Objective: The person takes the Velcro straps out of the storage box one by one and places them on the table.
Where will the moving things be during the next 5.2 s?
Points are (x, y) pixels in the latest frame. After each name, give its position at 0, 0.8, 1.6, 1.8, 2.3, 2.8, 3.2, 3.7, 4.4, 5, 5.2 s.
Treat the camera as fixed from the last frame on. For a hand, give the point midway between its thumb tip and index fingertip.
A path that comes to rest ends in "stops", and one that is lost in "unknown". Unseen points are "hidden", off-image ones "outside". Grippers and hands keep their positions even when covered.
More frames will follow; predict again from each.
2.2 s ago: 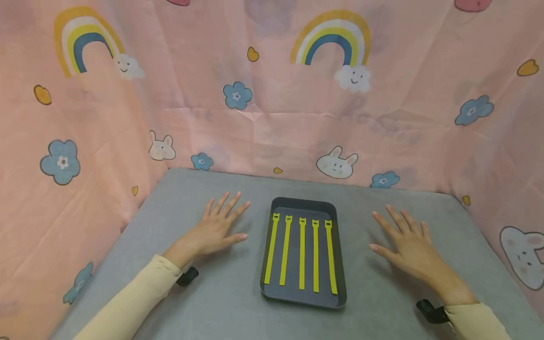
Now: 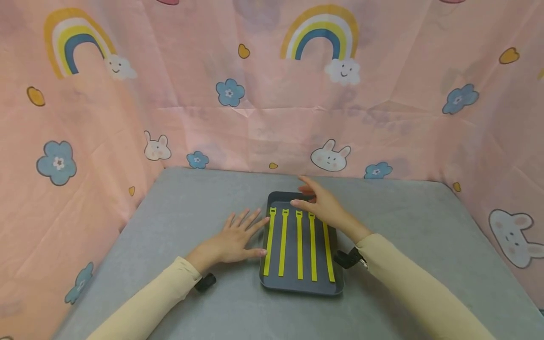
yellow Velcro strap: (269, 242) (269, 242) (269, 242) (269, 242) (269, 242) (269, 242) (269, 242) (269, 238) (271, 230) (274, 219) (276, 212)
right hand: (302, 188) (283, 201) (279, 210) (279, 210) (279, 211) (280, 213) (281, 213) (280, 208) (281, 199) (285, 191) (287, 187)

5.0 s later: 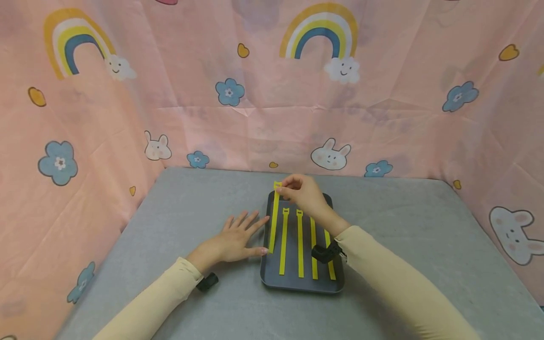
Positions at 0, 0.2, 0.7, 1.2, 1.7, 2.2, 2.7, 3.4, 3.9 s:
yellow Velcro strap: (275, 218) (276, 211) (286, 200) (308, 195) (341, 197) (369, 218) (373, 238) (369, 247) (365, 247)
right hand: (285, 190) (287, 186) (299, 174) (324, 165) (359, 166) (382, 185) (385, 203) (376, 210) (373, 210)

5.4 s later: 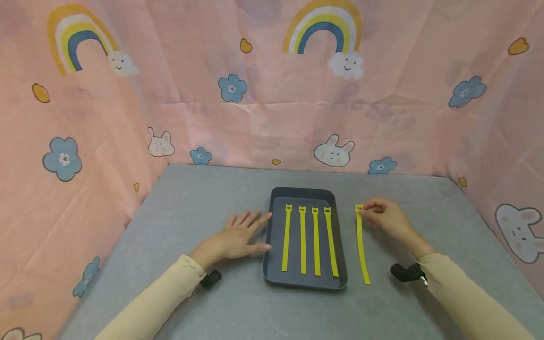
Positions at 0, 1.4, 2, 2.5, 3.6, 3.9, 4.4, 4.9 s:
right hand: (366, 210) (364, 215) (363, 214) (364, 212) (347, 195) (336, 193) (322, 189) (307, 191)

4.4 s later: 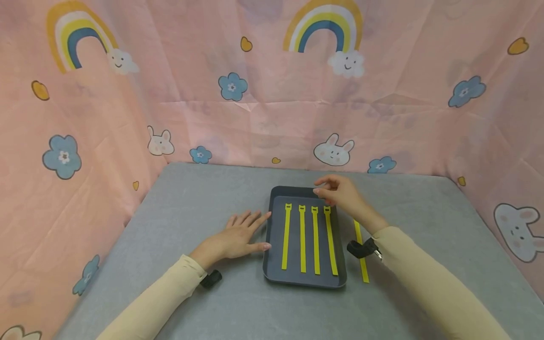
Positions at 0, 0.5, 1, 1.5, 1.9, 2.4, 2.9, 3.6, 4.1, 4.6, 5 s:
right hand: (321, 188) (307, 190) (300, 196) (296, 203) (297, 206) (296, 206) (296, 208) (293, 204) (293, 202) (293, 201) (293, 196)

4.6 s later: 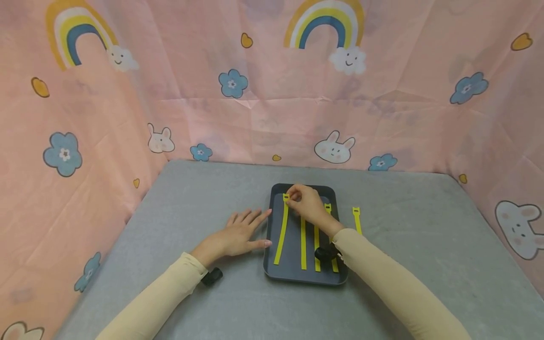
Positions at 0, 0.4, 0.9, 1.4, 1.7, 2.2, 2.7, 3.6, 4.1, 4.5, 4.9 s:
yellow Velcro strap: (283, 230) (284, 226) (283, 220) (283, 213) (284, 210) (288, 206) (301, 201) (335, 201) (356, 202) (371, 207) (379, 220)
right hand: (293, 198) (294, 194) (293, 187) (292, 182) (293, 179) (299, 173) (311, 168) (349, 164) (369, 165) (384, 172) (392, 183)

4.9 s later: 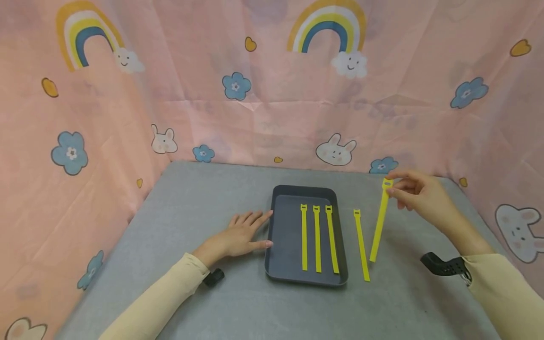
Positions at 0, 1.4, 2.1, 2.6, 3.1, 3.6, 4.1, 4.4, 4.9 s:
yellow Velcro strap: (380, 221) (383, 245) (378, 248) stops
right hand: (392, 185) (388, 207) (379, 212) (378, 214) (378, 214) (378, 215) (380, 215) (380, 214) (379, 211)

